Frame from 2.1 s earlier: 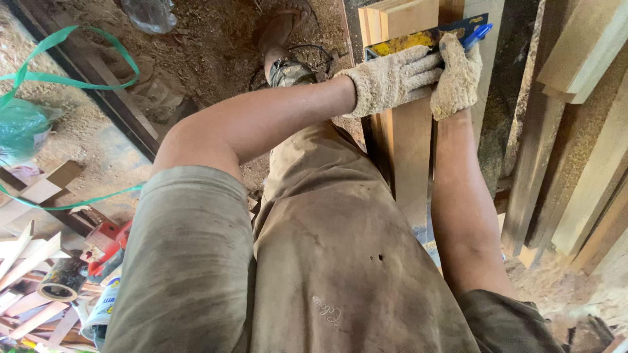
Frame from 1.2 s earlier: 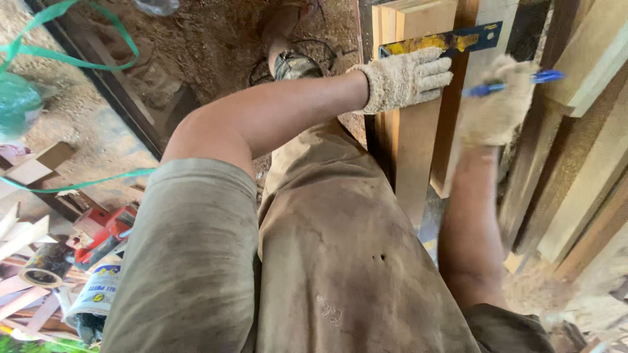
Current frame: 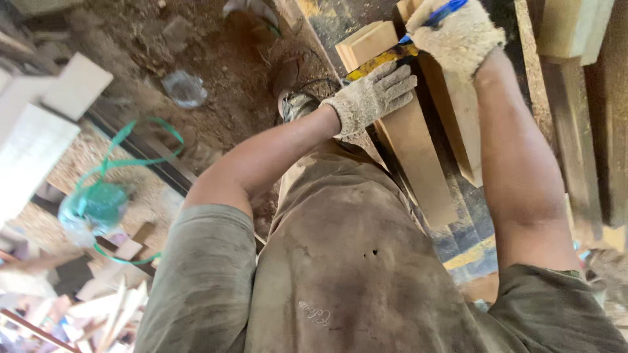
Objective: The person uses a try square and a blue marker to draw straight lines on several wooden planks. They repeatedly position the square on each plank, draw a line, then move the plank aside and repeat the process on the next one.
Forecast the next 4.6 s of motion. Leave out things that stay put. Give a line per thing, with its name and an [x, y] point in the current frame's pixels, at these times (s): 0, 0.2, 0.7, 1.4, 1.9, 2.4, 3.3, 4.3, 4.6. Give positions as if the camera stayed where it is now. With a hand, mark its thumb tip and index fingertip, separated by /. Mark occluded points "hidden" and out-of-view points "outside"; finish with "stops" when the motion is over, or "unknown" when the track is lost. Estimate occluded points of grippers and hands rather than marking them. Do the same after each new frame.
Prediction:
yellow and dark blue try square: [376, 64] [388, 59] [433, 39] [508, 99] [459, 72] [478, 155] [423, 156] [422, 151] [424, 161]
blue marker pen: [437, 17] [470, 8] [425, 124] [421, 143] [419, 153] [428, 163] [397, 167] [395, 161] [397, 189]
short light wooden plank: [408, 132] [408, 132] [454, 152] [525, 174] [441, 155] [454, 200] stops
left hand: [386, 104]/[410, 91] [388, 109]/[416, 93] [420, 31]/[427, 14] [446, 164]/[450, 149] [398, 129]/[405, 117] [409, 190]/[425, 176] [387, 164]/[421, 166] stops
right hand: [413, 35]/[411, 34] [444, 25]/[439, 24] [409, 141]/[451, 117] [458, 143]/[449, 129] [414, 151]/[406, 151] [424, 162]/[424, 153] [401, 161]/[401, 157] [399, 155]/[398, 151] [407, 183]/[406, 179]

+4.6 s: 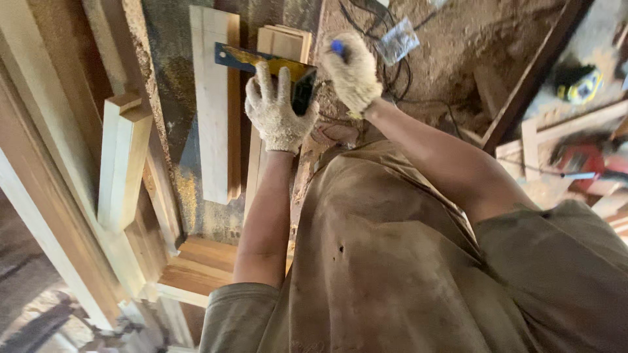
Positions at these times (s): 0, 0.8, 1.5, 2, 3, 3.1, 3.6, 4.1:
yellow and dark blue try square: [275, 65] [270, 59] [247, 71] [256, 141] [239, 156] [240, 159] [240, 160] [229, 151]
blue marker pen: [338, 48] [336, 57] [280, 56] [224, 131] [193, 151] [194, 155] [192, 157] [160, 194]
left hand: [309, 101]/[282, 67] [308, 99]/[281, 65] [290, 118]/[265, 86] [280, 140]/[295, 134] [250, 134]/[221, 129] stops
right hand: [317, 51]/[316, 48] [327, 68]/[322, 72] [277, 74]/[263, 81] [238, 143]/[241, 123] [211, 156]/[207, 155] [212, 160]/[208, 160] [209, 161]/[207, 160] [168, 202]/[177, 187]

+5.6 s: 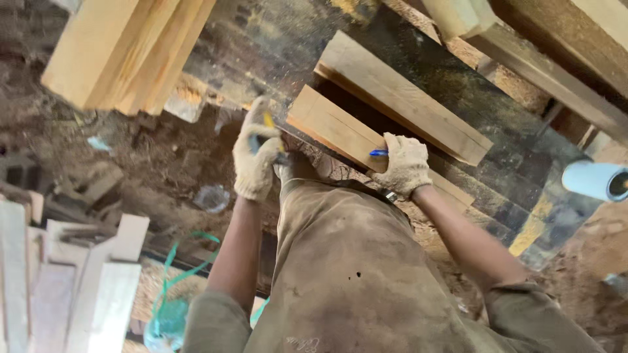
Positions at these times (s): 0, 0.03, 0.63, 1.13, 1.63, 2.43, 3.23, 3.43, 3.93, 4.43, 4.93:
yellow and dark blue try square: [267, 120] [268, 123] [263, 186] [437, 144] [530, 244] [502, 214] [509, 192] stops
blue marker pen: [379, 153] [382, 151] [423, 96] [411, 142] [500, 253] [488, 218] [507, 201] stops
short light wooden plank: [373, 147] [374, 148] [407, 87] [398, 107] stops
short light wooden plank: hidden hidden [379, 147] [379, 147] [390, 162] [382, 168] [365, 167] [362, 175] [363, 166] [351, 158] [359, 158]
left hand: [277, 144]/[276, 138] [272, 146]/[272, 140] [256, 176]/[254, 168] [377, 173]/[377, 146] [348, 166]/[373, 132] [325, 154]/[344, 124] [321, 147]/[308, 124] [319, 138]/[301, 123] [317, 77]/[314, 94] [299, 64]/[296, 72] [299, 63]/[300, 67]
right hand: [369, 175]/[388, 136] [370, 173]/[388, 134] [400, 118]/[418, 75] [354, 143]/[341, 138] [447, 217]/[446, 213] [446, 195]/[446, 196] [436, 177]/[433, 169] [433, 180]/[429, 172] [432, 202]/[420, 194] [420, 192]/[416, 185] [446, 198]/[439, 189]

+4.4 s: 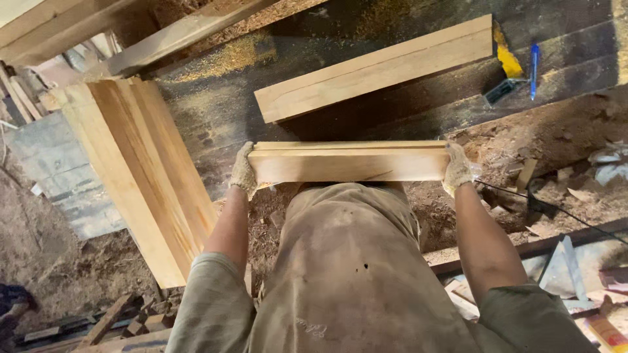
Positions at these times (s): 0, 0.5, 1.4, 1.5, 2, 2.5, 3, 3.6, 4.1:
blue marker pen: [534, 71] [534, 71] [534, 71] [534, 71] [534, 71] [534, 71] [534, 71] [534, 71] [545, 77]
short light wooden plank: [375, 69] [375, 69] [364, 80] [363, 81] [359, 85] [346, 128] [354, 140] [339, 141] [310, 136]
short light wooden plank: [349, 165] [347, 165] [361, 94] [359, 95] [363, 111] [352, 157] [362, 170] [341, 160] [309, 154]
left hand: [249, 142]/[257, 145] [241, 146]/[249, 144] [230, 92]/[242, 94] [233, 94]/[247, 96] [245, 96]/[256, 94] [249, 136]/[256, 135] [259, 154]/[271, 154] [242, 179]/[254, 179] [302, 214]/[297, 213]
right hand: [446, 140]/[443, 135] [469, 130]/[463, 123] [517, 10]/[480, 32] [506, 16]/[466, 37] [479, 40]/[457, 47] [450, 100]/[441, 105] [456, 110]/[450, 111] [497, 106]/[503, 101] [495, 95]/[499, 94]

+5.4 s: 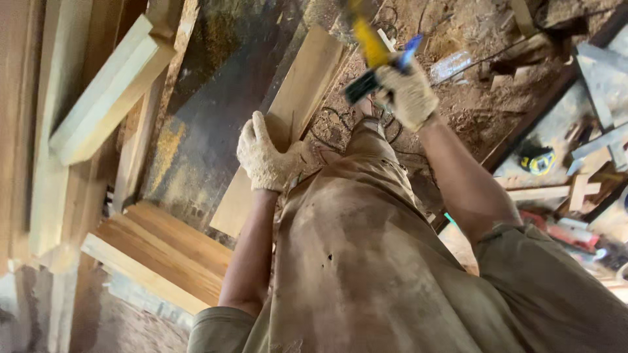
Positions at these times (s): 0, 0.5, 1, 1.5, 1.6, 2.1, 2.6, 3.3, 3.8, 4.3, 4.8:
yellow and dark blue try square: [371, 47] [322, 69] [318, 70] [321, 69] [323, 68] [320, 68] [319, 68] [314, 65] [275, 49] [235, 24] [233, 151]
blue marker pen: [407, 54] [368, 66] [364, 65] [365, 63] [367, 62] [365, 61] [363, 60] [343, 36] [323, 84] [247, 94] [98, 251]
short light wooden plank: [280, 127] [272, 139] stops
left hand: [300, 145]/[258, 112] [337, 121]/[322, 76] [333, 117]/[321, 76] [336, 114]/[323, 73] [336, 115]/[323, 74] [336, 115]/[320, 74] [338, 114]/[320, 74] [333, 114]/[325, 72] [315, 97]/[297, 46] [288, 93]/[246, 41] [263, 158]/[257, 142]
right hand: [383, 73]/[387, 61] [334, 91]/[334, 83] [332, 92]/[330, 92] [333, 90]/[331, 90] [333, 90]/[331, 91] [332, 92]/[330, 90] [332, 93]/[329, 90] [322, 49]/[319, 45] [351, 50]/[344, 44] [318, 28]/[314, 19] [200, 127]/[213, 116]

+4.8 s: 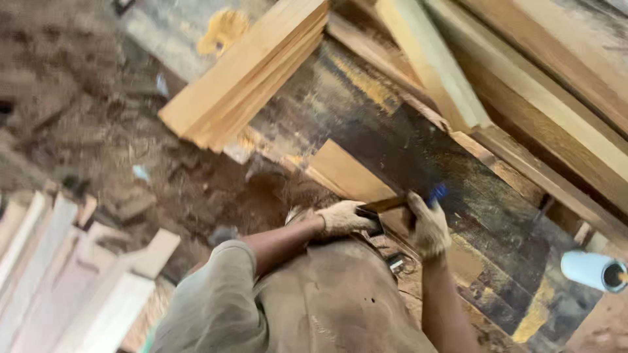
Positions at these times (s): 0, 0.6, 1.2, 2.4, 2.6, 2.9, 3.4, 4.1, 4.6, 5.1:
yellow and dark blue try square: [384, 206] [326, 158] [305, 147] [304, 145] [298, 153] [282, 176] [299, 157] [262, 99] [348, 106] [331, 138]
blue marker pen: [435, 196] [351, 132] [333, 115] [327, 112] [289, 112] [275, 139] [319, 111] [358, 165] [367, 190] [375, 209]
short light wooden plank: [394, 214] [394, 214] [394, 214] [394, 214] [394, 214] [394, 214] [394, 214] [393, 207] [418, 156] [344, 184]
left hand: [373, 225]/[380, 218] [324, 211]/[318, 214] [323, 173]/[333, 156] [317, 173]/[327, 160] [314, 180]/[324, 162] [310, 193]/[322, 172] [309, 199]/[321, 176] [264, 117]/[256, 112] [351, 179]/[351, 167] [327, 194]/[328, 182]
right hand: [411, 194]/[410, 198] [341, 143]/[344, 139] [324, 128]/[322, 122] [317, 109]/[318, 114] [279, 121]/[278, 127] [267, 157]/[261, 154] [307, 123]/[305, 121] [347, 179]/[369, 162] [401, 178]/[411, 158] [372, 210]/[371, 210]

